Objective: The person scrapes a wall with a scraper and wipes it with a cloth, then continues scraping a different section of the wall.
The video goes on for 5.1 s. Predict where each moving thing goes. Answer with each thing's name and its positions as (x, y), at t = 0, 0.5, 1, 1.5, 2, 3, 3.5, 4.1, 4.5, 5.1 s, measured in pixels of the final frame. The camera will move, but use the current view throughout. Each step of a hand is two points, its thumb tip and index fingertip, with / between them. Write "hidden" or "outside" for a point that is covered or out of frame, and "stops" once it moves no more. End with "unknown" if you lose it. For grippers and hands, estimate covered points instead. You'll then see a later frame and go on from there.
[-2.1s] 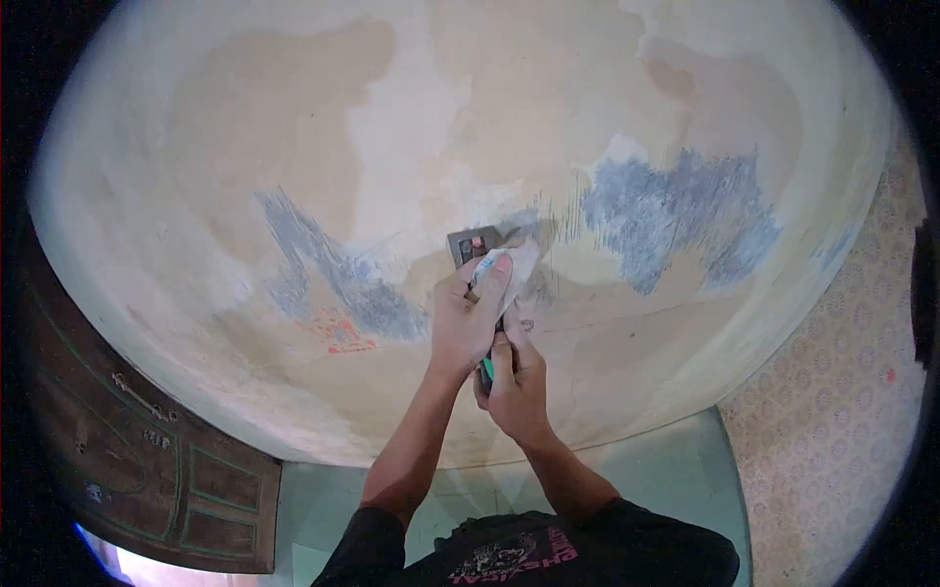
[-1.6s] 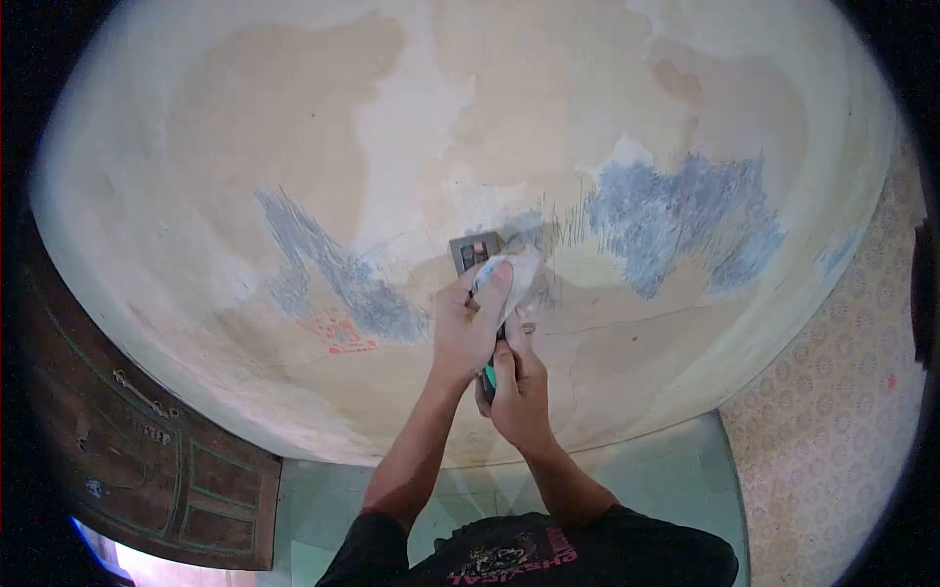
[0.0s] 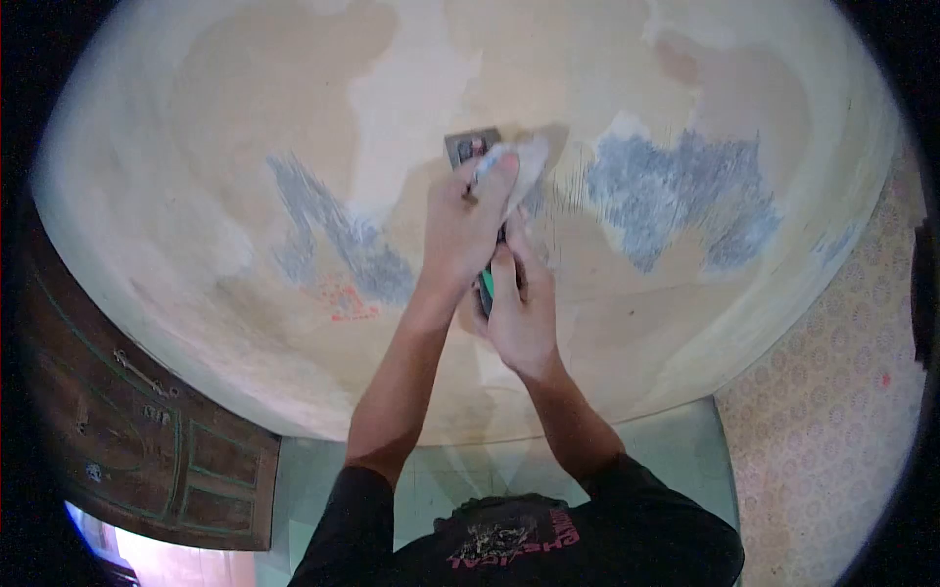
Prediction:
metal scraper with green and black handle: (480, 213) (483, 252) (484, 263) (483, 258) (487, 261) (481, 243) (482, 249) (478, 274) (471, 240) (477, 242)
white cloth: (514, 169) (515, 222) (516, 231) (517, 218) (518, 221) (513, 211) (515, 209) (507, 249) (504, 204) (514, 196)
left hand: (512, 164)/(518, 177) (508, 210)/(517, 220) (511, 225)/(515, 227) (508, 212)/(516, 215) (509, 214)/(520, 225) (504, 208)/(510, 209) (507, 198)/(517, 206) (500, 245)/(508, 249) (493, 201)/(506, 209) (504, 193)/(512, 202)
right hand: (501, 251)/(498, 210) (497, 294)/(490, 265) (500, 303)/(490, 276) (495, 301)/(489, 274) (500, 298)/(495, 262) (493, 286)/(494, 251) (490, 298)/(492, 257) (491, 319)/(487, 289) (487, 282)/(481, 249) (493, 276)/(494, 231)

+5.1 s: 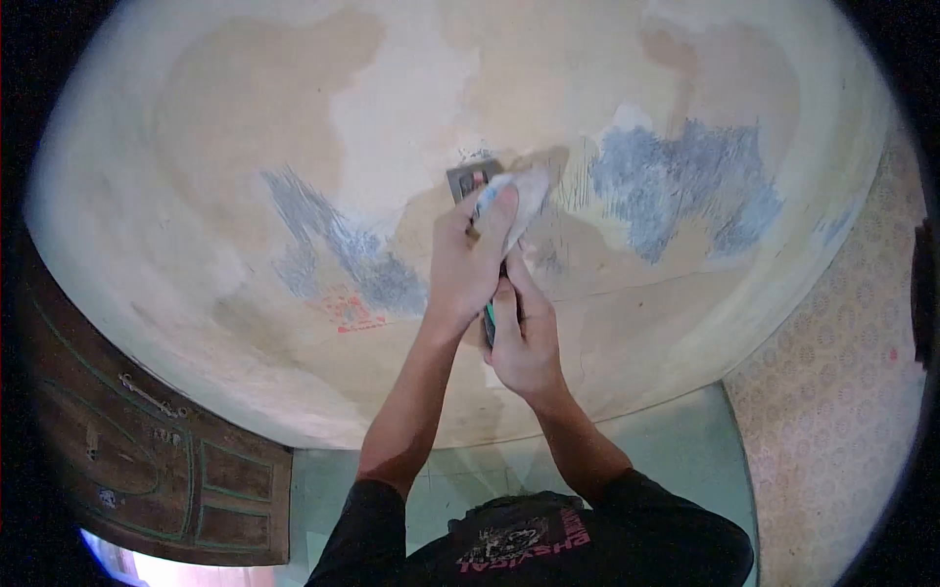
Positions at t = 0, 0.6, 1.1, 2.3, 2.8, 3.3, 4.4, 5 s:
metal scraper with green and black handle: (485, 247) (493, 249) (499, 250) (500, 214) (497, 238) (499, 225) (495, 242) (537, 490)
white cloth: (520, 197) (526, 199) (529, 202) (528, 164) (529, 186) (532, 171) (526, 182) (500, 467)
left hand: (510, 195)/(518, 202) (519, 193)/(528, 202) (521, 195)/(528, 200) (521, 163)/(528, 171) (519, 178)/(530, 181) (521, 164)/(532, 173) (513, 179)/(522, 182) (485, 446)/(492, 447)
right hand: (503, 280)/(501, 234) (507, 285)/(504, 241) (511, 284)/(507, 244) (514, 252)/(513, 210) (510, 271)/(507, 230) (514, 259)/(510, 208) (511, 268)/(497, 233) (544, 495)/(536, 483)

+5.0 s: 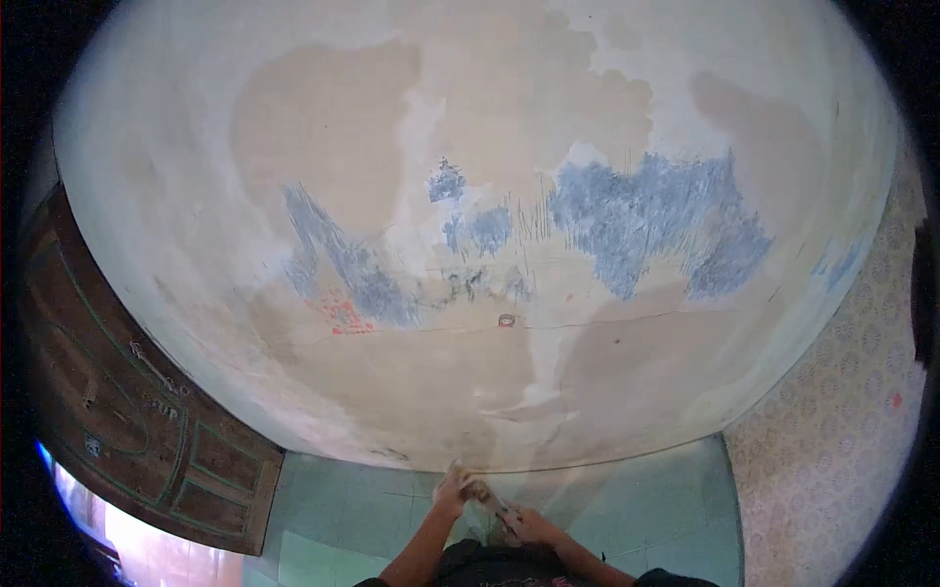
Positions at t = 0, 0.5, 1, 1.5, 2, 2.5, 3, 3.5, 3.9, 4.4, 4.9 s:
metal scraper with green and black handle: (499, 512) (487, 448) (445, 454) (445, 287) (453, 227) (452, 233) (454, 248) (451, 226) (455, 229) (452, 242) (444, 235)
white cloth: (468, 486) (429, 481) (411, 461) (423, 289) (485, 220) (486, 224) (489, 240) (486, 219) (492, 221) (487, 234) (484, 226)
left hand: (456, 462)/(465, 466) (431, 470)/(439, 478) (421, 461)/(418, 453) (433, 268)/(467, 288) (445, 192)/(480, 219) (443, 189)/(482, 214) (450, 202)/(474, 233) (452, 180)/(481, 213) (450, 179)/(486, 212) (442, 189)/(478, 218) (442, 185)/(473, 220)
right hand: (502, 515)/(499, 505) (494, 462)/(503, 468) (443, 472)/(461, 448) (438, 329)/(464, 279) (455, 261)/(473, 213) (450, 268)/(472, 219) (454, 281)/(470, 237) (450, 259)/(469, 213) (455, 261)/(472, 214) (453, 274)/(470, 225) (444, 266)/(458, 218)

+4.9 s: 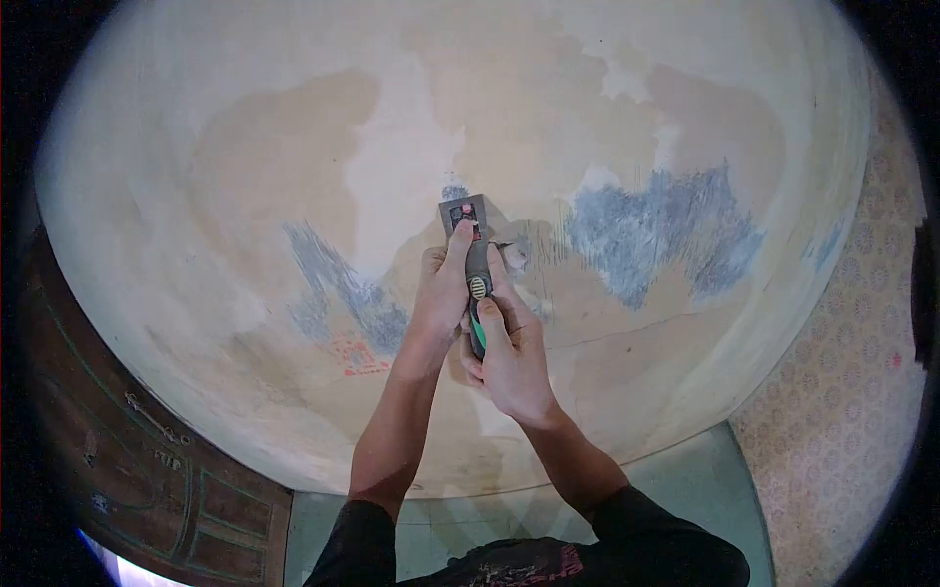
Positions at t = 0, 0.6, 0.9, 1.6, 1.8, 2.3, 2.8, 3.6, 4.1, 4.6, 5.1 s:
metal scraper with green and black handle: (474, 269) (481, 288) (474, 265) (470, 259) (467, 236) (474, 270) (469, 257) (468, 252) (466, 245) (468, 256) (467, 239)
white cloth: (513, 257) (511, 279) (507, 256) (505, 247) (502, 222) (508, 253) (505, 237) (505, 234) (500, 229) (504, 237) (503, 219)
left hand: (468, 217)/(499, 251) (475, 244)/(499, 266) (466, 219)/(497, 240) (464, 210)/(492, 234) (456, 186)/(493, 218) (460, 218)/(493, 245) (457, 209)/(488, 239) (462, 191)/(492, 217) (455, 189)/(487, 218) (458, 195)/(485, 224) (457, 181)/(486, 204)
right hand: (481, 301)/(486, 251) (488, 323)/(494, 276) (484, 300)/(492, 251) (478, 300)/(485, 248) (475, 276)/(482, 226) (478, 299)/(486, 245) (478, 290)/(483, 238) (474, 282)/(482, 230) (474, 280)/(482, 227) (471, 284)/(478, 234) (470, 267)/(483, 215)

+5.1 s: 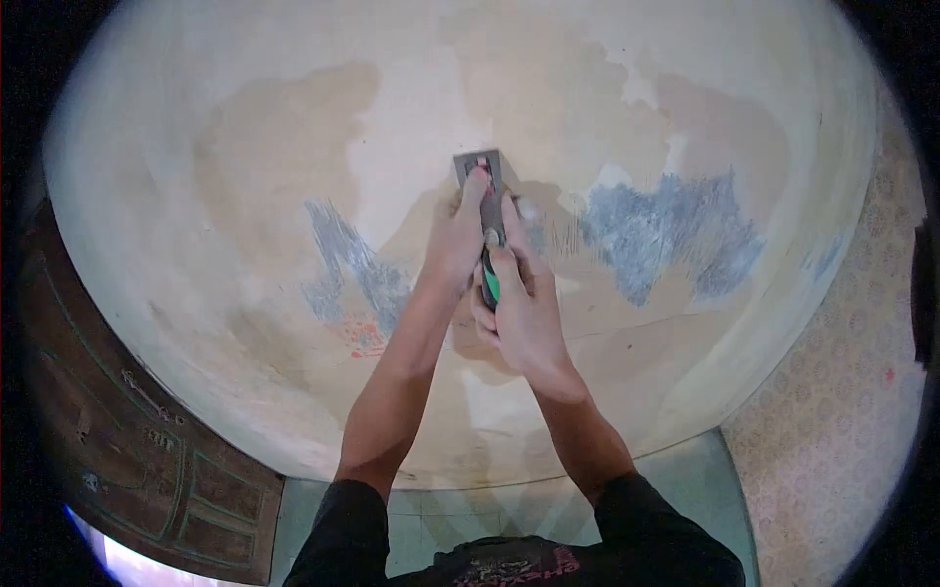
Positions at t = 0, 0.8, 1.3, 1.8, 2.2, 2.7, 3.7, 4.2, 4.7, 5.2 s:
metal scraper with green and black handle: (491, 225) (497, 236) (499, 375) (517, 512) (495, 474) (497, 402) (492, 287) (491, 273) (481, 287) (479, 282)
white cloth: (524, 208) (529, 221) (511, 365) (491, 518) (473, 506) (453, 462) (477, 306) (480, 295) (473, 311) (473, 307)
left hand: (484, 169)/(509, 193) (482, 172)/(513, 200) (494, 336)/(508, 365) (493, 512)/(499, 516) (479, 509)/(484, 512) (459, 470)/(460, 469) (492, 314)/(494, 260) (488, 291)/(494, 243) (478, 301)/(483, 260) (472, 296)/(477, 257)
right hand: (494, 250)/(506, 203) (499, 257)/(503, 213) (503, 387)/(491, 381) (512, 520)/(510, 517) (500, 485)/(494, 477) (488, 432)/(495, 402) (491, 331)/(504, 282) (489, 316)/(502, 270) (478, 325)/(493, 270) (478, 317)/(489, 264)

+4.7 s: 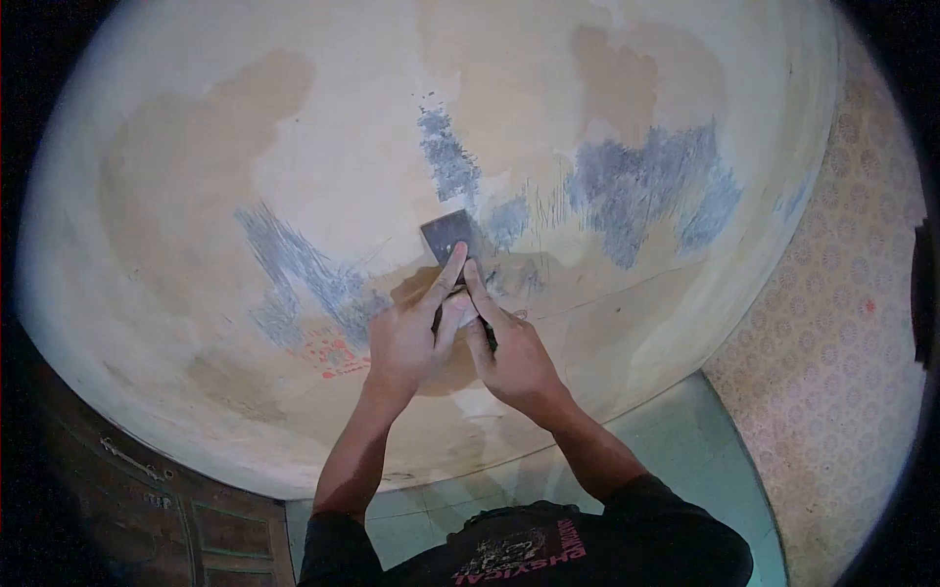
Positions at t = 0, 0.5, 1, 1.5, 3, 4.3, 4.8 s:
metal scraper with green and black handle: (466, 279) (462, 273) (460, 271) (461, 268) (485, 253) (492, 256) (496, 251)
white cloth: (461, 310) (459, 305) (459, 301) (460, 296) (489, 280) (498, 279) (500, 278)
left hand: (464, 295)/(463, 246) (456, 291)/(455, 243) (455, 284)/(455, 238) (457, 277)/(454, 227) (484, 260)/(482, 217) (489, 259)/(492, 219) (492, 251)/(496, 216)
right hand: (468, 324)/(478, 257) (467, 315)/(471, 250) (463, 318)/(470, 252) (463, 315)/(468, 249) (491, 306)/(495, 246) (500, 303)/(500, 241) (503, 299)/(503, 233)

